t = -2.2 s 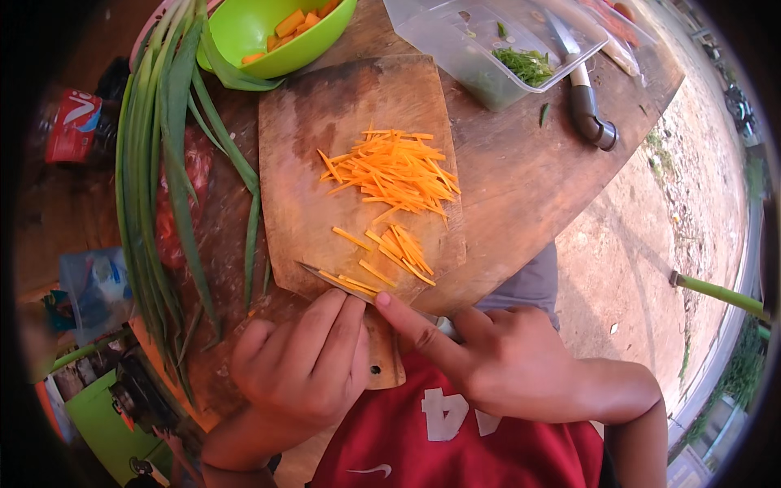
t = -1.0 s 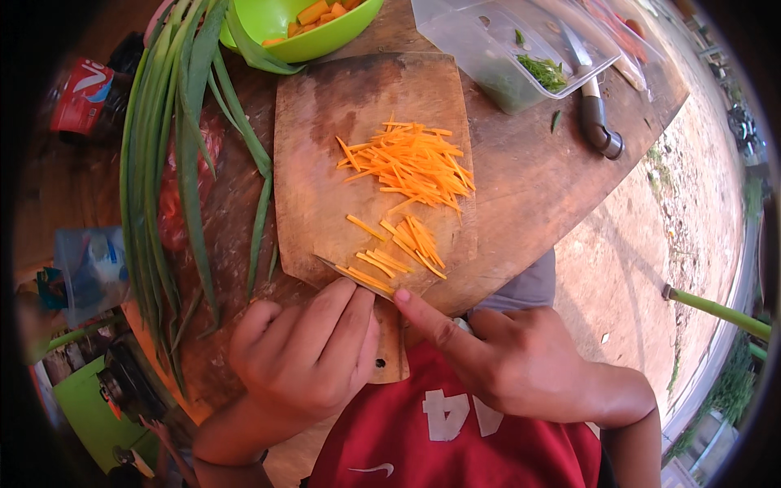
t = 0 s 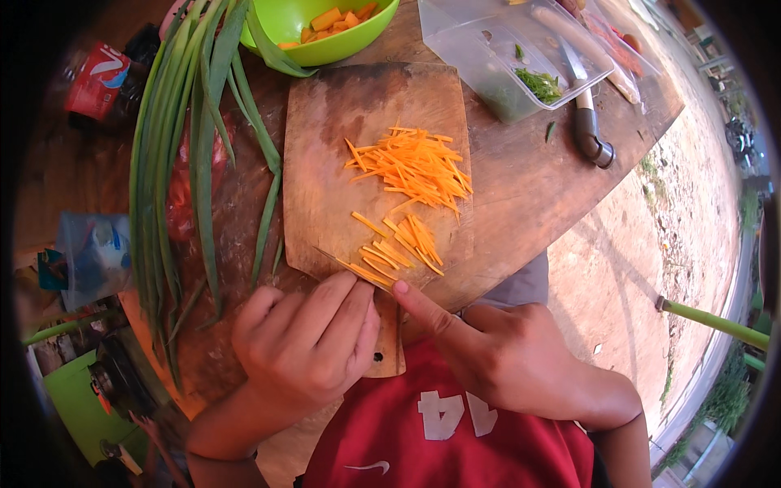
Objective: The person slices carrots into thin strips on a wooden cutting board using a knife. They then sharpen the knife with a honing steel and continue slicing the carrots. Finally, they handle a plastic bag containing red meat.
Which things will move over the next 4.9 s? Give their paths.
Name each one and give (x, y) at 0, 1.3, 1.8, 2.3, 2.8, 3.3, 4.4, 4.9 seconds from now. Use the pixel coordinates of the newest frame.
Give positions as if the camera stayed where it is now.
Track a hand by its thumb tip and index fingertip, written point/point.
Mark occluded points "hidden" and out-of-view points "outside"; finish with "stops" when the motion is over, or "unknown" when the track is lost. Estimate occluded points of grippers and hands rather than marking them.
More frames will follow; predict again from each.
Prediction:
slim kitchen knife with pale handle: (370, 279) (368, 278) (356, 265) (354, 271) (367, 275) (363, 268) (349, 261) (401, 244)
left hand: (357, 304)/(356, 286) (353, 296)/(354, 284) (353, 296)/(354, 285) (353, 295)/(357, 285) (351, 294)/(355, 283) stops
right hand: (459, 356)/(399, 281) (453, 346)/(403, 276) (436, 336)/(386, 263) (436, 350)/(387, 270) (445, 347)/(399, 277) (442, 342)/(397, 266) (420, 340)/(375, 262) (457, 321)/(437, 242)

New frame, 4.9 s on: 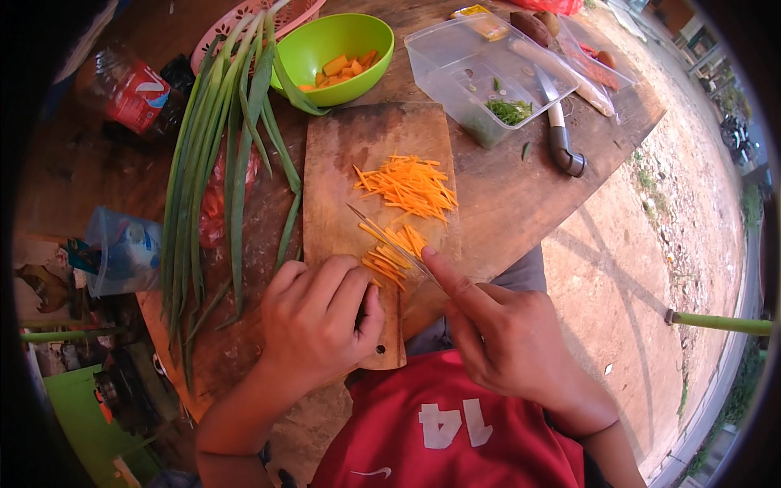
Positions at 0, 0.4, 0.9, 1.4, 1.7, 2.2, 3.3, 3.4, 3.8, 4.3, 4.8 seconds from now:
slim kitchen knife with pale handle: (400, 250) (418, 259) (379, 277) (376, 281) (377, 280) (375, 277) (373, 278) (374, 278) (370, 272) (362, 265) (373, 274)
left hand: (361, 293)/(363, 283) (342, 283)/(345, 272) (335, 288)/(353, 274) (336, 288)/(351, 276) (338, 290)/(352, 277) (340, 290)/(353, 280) (345, 292)/(359, 278) (346, 291)/(359, 277) (349, 291)/(360, 278) (347, 284)/(354, 275) (340, 282)/(354, 272)
right hand: (452, 319)/(430, 247) (453, 314)/(437, 247) (444, 345)/(408, 284) (440, 346)/(406, 285) (436, 345)/(405, 285) (435, 347)/(405, 283) (426, 348)/(400, 284) (426, 348)/(400, 283) (425, 348)/(396, 279) (416, 340)/(387, 270) (426, 342)/(397, 276)

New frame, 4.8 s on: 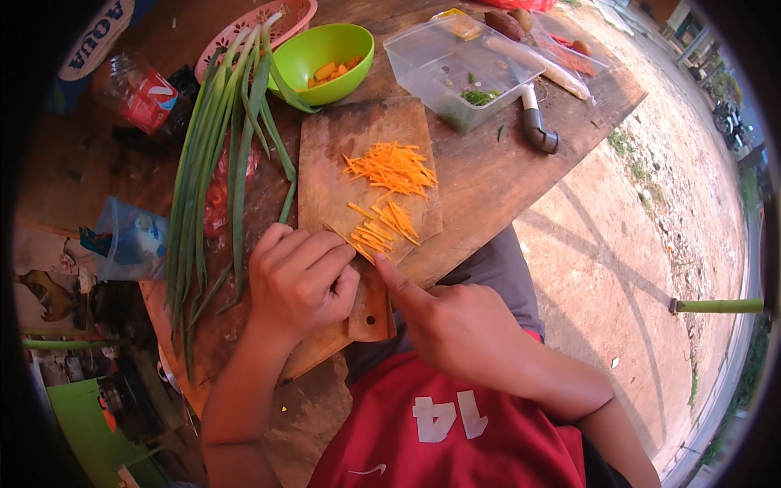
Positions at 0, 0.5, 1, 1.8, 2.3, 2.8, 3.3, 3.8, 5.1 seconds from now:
slim kitchen knife with pale handle: (364, 255) (385, 260) (401, 265) (436, 284) (567, 231) (582, 236) (560, 226) (545, 232) (544, 236)
left hand: (333, 264)/(345, 252) (330, 280)/(355, 256) (361, 281)/(366, 251) (389, 296)/(362, 230) (353, 273)/(352, 251) (375, 283)/(375, 266) (386, 290)/(362, 196) (324, 264)/(330, 209) (343, 264)/(345, 225)
right hand: (417, 321)/(386, 256) (430, 302)/(389, 260) (452, 305)/(414, 269) (493, 313)/(470, 287) (544, 244)/(566, 220) (555, 243)/(577, 231) (543, 236)/(559, 226) (536, 233)/(550, 220) (533, 231)/(545, 220)

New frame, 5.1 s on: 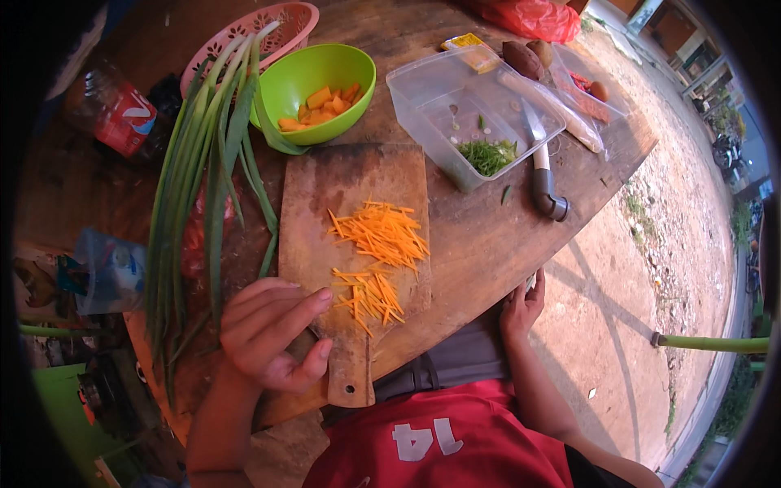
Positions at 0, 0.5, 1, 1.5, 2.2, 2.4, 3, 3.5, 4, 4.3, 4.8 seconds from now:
slim kitchen knife with pale handle: (532, 279) (553, 259) (492, 272) (338, 287) (356, 272) (358, 269) (364, 263) (379, 274) (369, 269) (371, 272) (348, 254)
broad knife with white and gray pipe handle: (541, 157) (541, 157) (541, 157) (541, 157) (552, 169) (583, 184) (555, 233) (475, 269) (471, 311) (508, 274) (443, 336)
left hand: (324, 330)/(329, 293) (324, 319)/(333, 304) (379, 357)/(381, 332) (350, 330)/(368, 312) (318, 334)/(350, 310) (321, 331)/(350, 310) (321, 319)/(354, 294) (337, 328)/(357, 305) (316, 328)/(339, 298) (321, 331)/(339, 299) (313, 320)/(323, 280)
right hand: (522, 274)/(536, 262) (537, 281)/(546, 265) (484, 325)/(543, 270) (380, 358)/(399, 277) (559, 202)/(572, 173) (620, 209)/(621, 186) (588, 286)/(539, 246) (466, 307)/(473, 267) (476, 363)/(458, 322) (487, 337)/(485, 286) (470, 380)/(450, 343)

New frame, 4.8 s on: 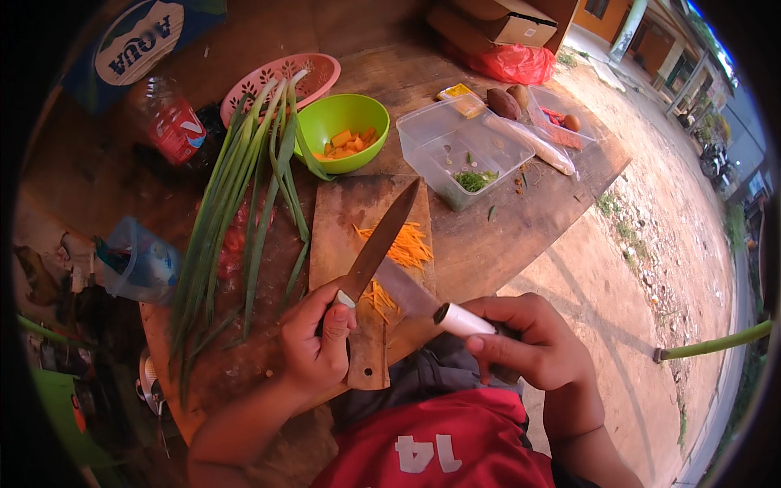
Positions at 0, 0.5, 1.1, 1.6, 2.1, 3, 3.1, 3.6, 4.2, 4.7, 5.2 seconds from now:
slim kitchen knife with pale handle: (371, 254) (374, 248) (375, 254) (368, 251) (386, 255) (391, 262) (384, 259) (391, 263) (394, 268) (390, 257) (390, 263)
broad knife with white and gray pipe handle: (448, 316) (489, 263) (472, 289) (483, 272) (504, 231) (503, 235) (495, 284) (498, 263) (505, 272) (502, 270) (512, 276)
left hand: (342, 305)/(349, 277) (343, 300)/(348, 273) (345, 300)/(346, 274) (340, 300)/(341, 273) (353, 295)/(351, 269) (355, 300)/(352, 275) (354, 299)/(350, 274) (357, 305)/(355, 279) (359, 311)/(357, 280) (360, 306)/(356, 278) (359, 303)/(355, 273)
right hand: (473, 351)/(454, 325) (504, 282)/(499, 250) (496, 333)/(476, 314) (505, 275)/(495, 251) (505, 277)/(495, 234) (517, 269)/(500, 250) (518, 317)/(496, 305) (517, 288)/(501, 257) (532, 288)/(515, 248) (531, 291)/(511, 251) (527, 312)/(506, 265)

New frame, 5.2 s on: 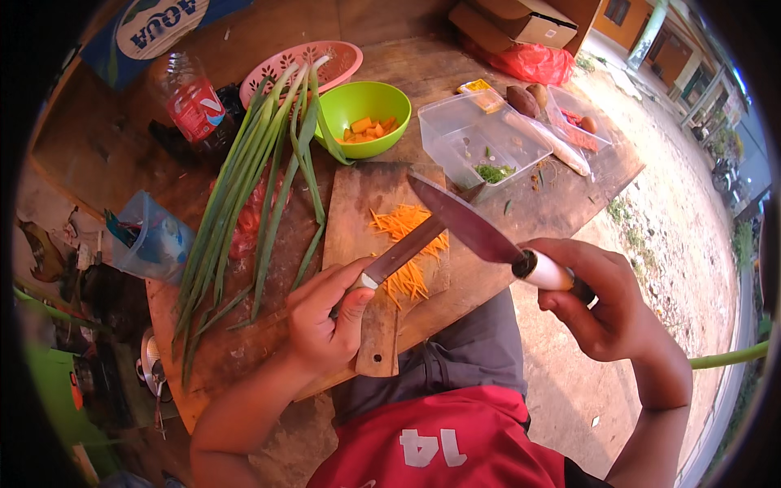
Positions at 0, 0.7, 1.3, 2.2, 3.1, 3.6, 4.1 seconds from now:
slim kitchen knife with pale handle: (405, 249) (416, 255) (414, 251) (415, 253) (418, 257) (422, 251) (426, 253)
broad knife with white and gray pipe handle: (528, 265) (531, 246) (521, 253) (557, 221) (542, 255) (502, 359) (517, 257)
right hand: (540, 305)/(521, 256) (537, 282)/(520, 238) (534, 286)/(514, 242) (549, 262)/(543, 233) (513, 294)/(508, 248) (513, 366)/(489, 339) (518, 283)/(511, 251)

